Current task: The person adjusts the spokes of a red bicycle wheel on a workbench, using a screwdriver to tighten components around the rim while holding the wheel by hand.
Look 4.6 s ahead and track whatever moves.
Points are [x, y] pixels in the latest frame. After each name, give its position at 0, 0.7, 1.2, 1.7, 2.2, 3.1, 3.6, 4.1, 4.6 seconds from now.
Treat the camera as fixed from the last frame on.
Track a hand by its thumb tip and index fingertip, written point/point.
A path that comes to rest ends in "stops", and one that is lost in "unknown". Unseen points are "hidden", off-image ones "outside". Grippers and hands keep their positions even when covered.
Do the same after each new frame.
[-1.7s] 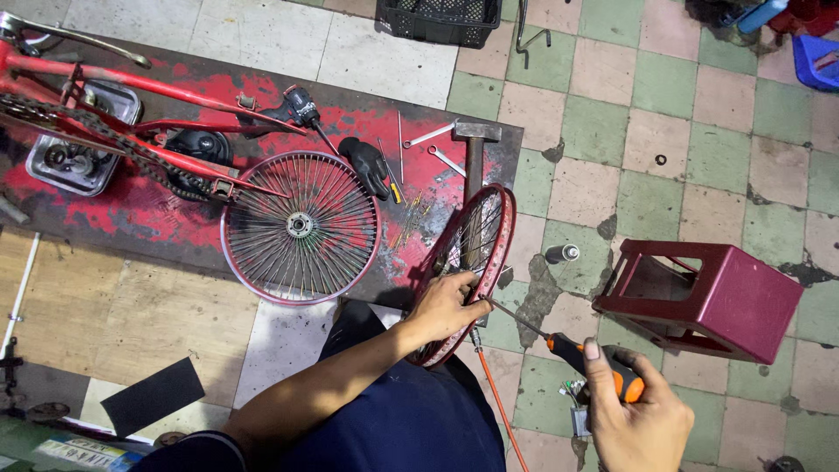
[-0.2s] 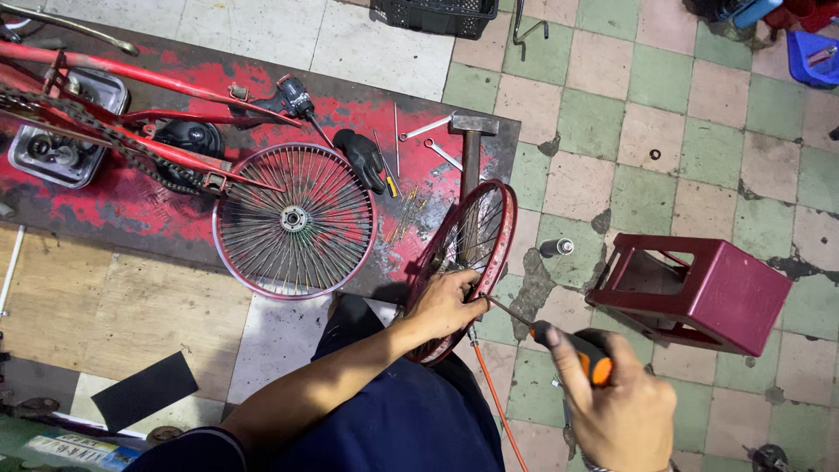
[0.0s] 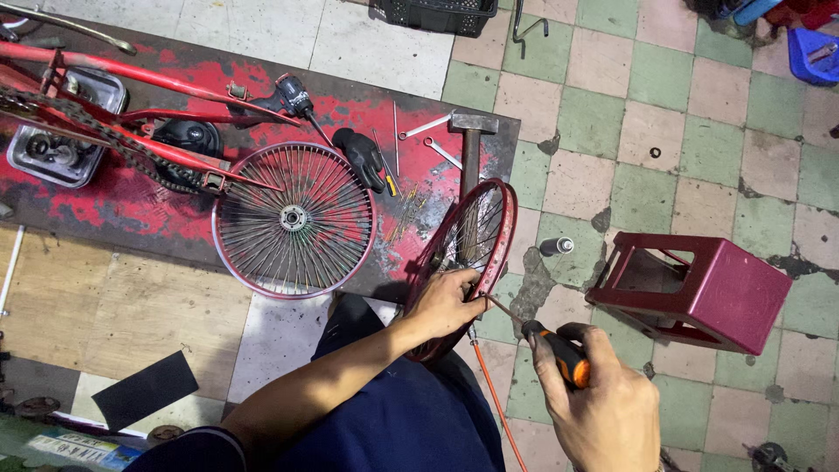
orange and black screwdriver: [544, 340] [555, 342] [537, 339] [532, 330] [537, 333] [536, 330] [537, 328] [546, 337] [499, 317]
left hand: [489, 302]/[484, 284] [486, 302]/[482, 282] [486, 298]/[482, 286] [491, 300]/[486, 286] [493, 300]/[484, 289] [493, 304]/[483, 288] [490, 304]/[484, 283] [470, 301]/[474, 283] [463, 298]/[463, 281]
right hand: [540, 342]/[570, 336] [562, 345]/[585, 342] [535, 353]/[567, 345] [529, 348]/[537, 319] [535, 348]/[563, 325] [530, 346]/[564, 319] [524, 337]/[563, 309] [554, 371]/[554, 338] [484, 327]/[483, 291]

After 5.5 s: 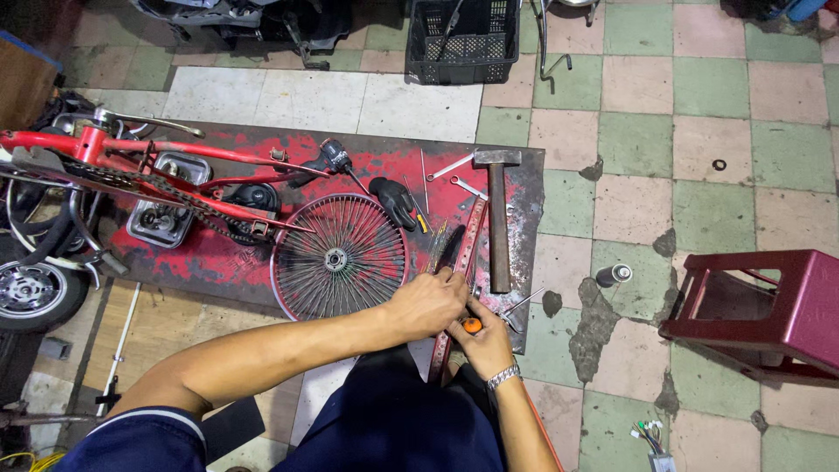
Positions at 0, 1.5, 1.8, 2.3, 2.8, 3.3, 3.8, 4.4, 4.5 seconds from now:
orange and black screwdriver: [472, 325] [465, 322] [464, 321] [463, 321] [465, 320] [461, 319] [465, 309] [463, 311] [474, 313]
left hand: [452, 310]/[450, 291] [445, 306]/[445, 290] [446, 309]/[445, 293] [444, 308]/[444, 291] [444, 305]/[444, 289] [437, 310]/[446, 287] [445, 298]/[449, 279] [440, 254]/[431, 252] [422, 240]/[416, 243]
right hand: [447, 324]/[463, 296] [441, 320]/[454, 292] [440, 318]/[453, 289] [440, 319]/[451, 294] [439, 318]/[453, 291] [436, 317]/[450, 291] [441, 307]/[454, 284] [436, 306]/[454, 285] [447, 304]/[459, 286]

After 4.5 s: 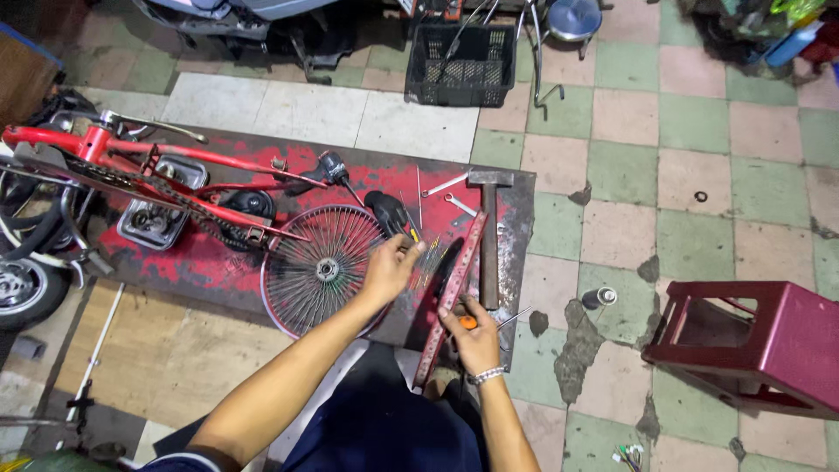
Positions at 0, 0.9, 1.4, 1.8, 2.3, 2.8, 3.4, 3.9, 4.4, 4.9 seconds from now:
red spoked bicycle wheel: [448, 299] [465, 273] [473, 281] [471, 287] [473, 290] [476, 293] [476, 304] [472, 298] stops
orange and black screwdriver: [468, 323] [495, 322] [510, 328] [504, 329] [506, 335] [514, 333] [512, 344] stops
thin metal spoke: hidden hidden hidden hidden hidden hidden hidden [474, 308] [471, 305] [451, 297]
left hand: [420, 249]/[413, 251] [423, 281]/[423, 282] [473, 284]/[481, 278] [482, 291]/[487, 291] [484, 296]/[491, 296] [485, 302]/[491, 298] [474, 303]/[480, 304] [456, 303]/[460, 296] [459, 300]/[457, 297] [436, 289]/[430, 284]
right hand: [442, 312]/[454, 295] [473, 303]/[484, 299] [493, 307]/[502, 304] [488, 309]/[493, 307] [488, 312]/[495, 310] [498, 310]/[520, 308] [500, 322]/[513, 317] [496, 316]/[507, 317] stops

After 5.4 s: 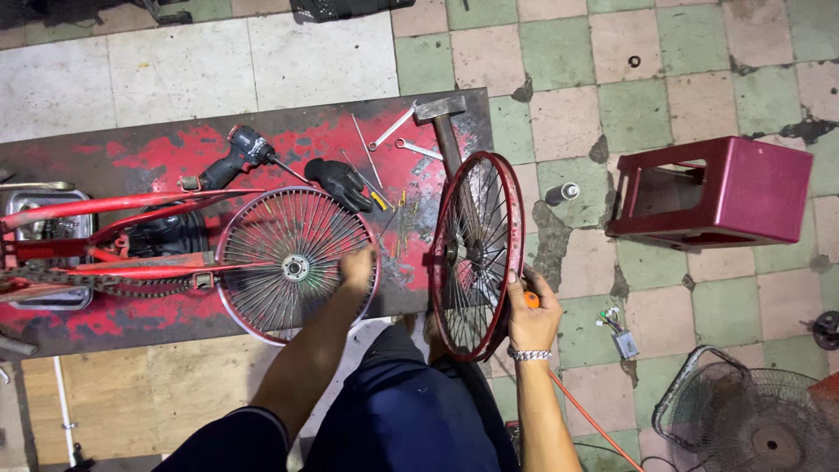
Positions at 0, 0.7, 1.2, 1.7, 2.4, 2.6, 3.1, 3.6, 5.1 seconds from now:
red spoked bicycle wheel: [476, 256] [453, 256] [446, 257] [446, 258] [442, 253] [441, 253] [437, 259] [445, 264] [467, 262]
orange and black screwdriver: [530, 299] [496, 287] [565, 359] [547, 387] [527, 389] [527, 389] [527, 398] [492, 383] [464, 403]
left hand: [376, 239]/[375, 251] [457, 302]/[455, 272] [450, 295]/[455, 272] [449, 310]/[459, 268] [433, 295]/[436, 280] [431, 291]/[438, 279] [440, 259]/[438, 243] [450, 288]/[454, 273] [471, 306]/[468, 312]
right hand: [511, 276]/[520, 269] [485, 265]/[472, 264] [606, 359]/[604, 351] [595, 401]/[579, 391] [555, 404]/[550, 396] [557, 404]/[553, 395] [554, 413]/[552, 404] [488, 421]/[494, 389] [455, 428]/[479, 405]

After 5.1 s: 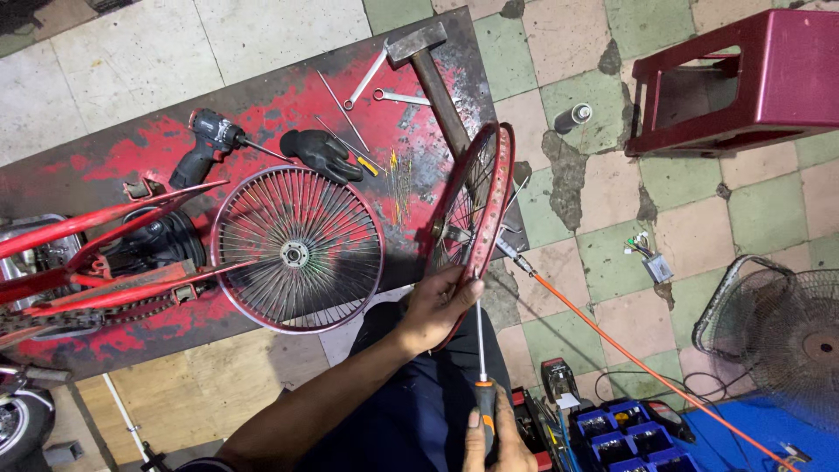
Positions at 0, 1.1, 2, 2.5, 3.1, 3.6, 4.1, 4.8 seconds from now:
red spoked bicycle wheel: [469, 233] [466, 240] [456, 236] [464, 247] [480, 253] [462, 237] [476, 246] [475, 247]
orange and black screwdriver: [484, 383] [487, 383] [478, 367] [531, 386] [575, 369] [561, 343] [564, 351] [557, 353]
left hand: [479, 284]/[477, 289] [481, 288]/[481, 288] [466, 266]/[464, 290] [490, 303]/[494, 293] [513, 325]/[513, 312] [501, 309]/[496, 303] [511, 319]/[510, 315] [508, 318]/[510, 315]
right hand: [476, 410]/[500, 383] [478, 415]/[501, 386] [471, 400]/[493, 369] [542, 424]/[548, 394] [593, 384]/[594, 383] [567, 349]/[576, 355] [570, 367]/[564, 354] [559, 378]/[557, 367]

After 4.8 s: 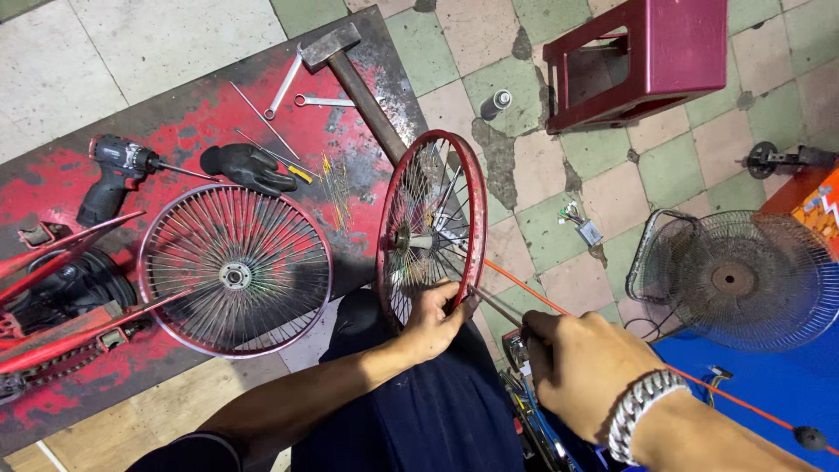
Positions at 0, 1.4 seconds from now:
right hand: [532, 351]/[529, 341] [548, 341]/[548, 341]

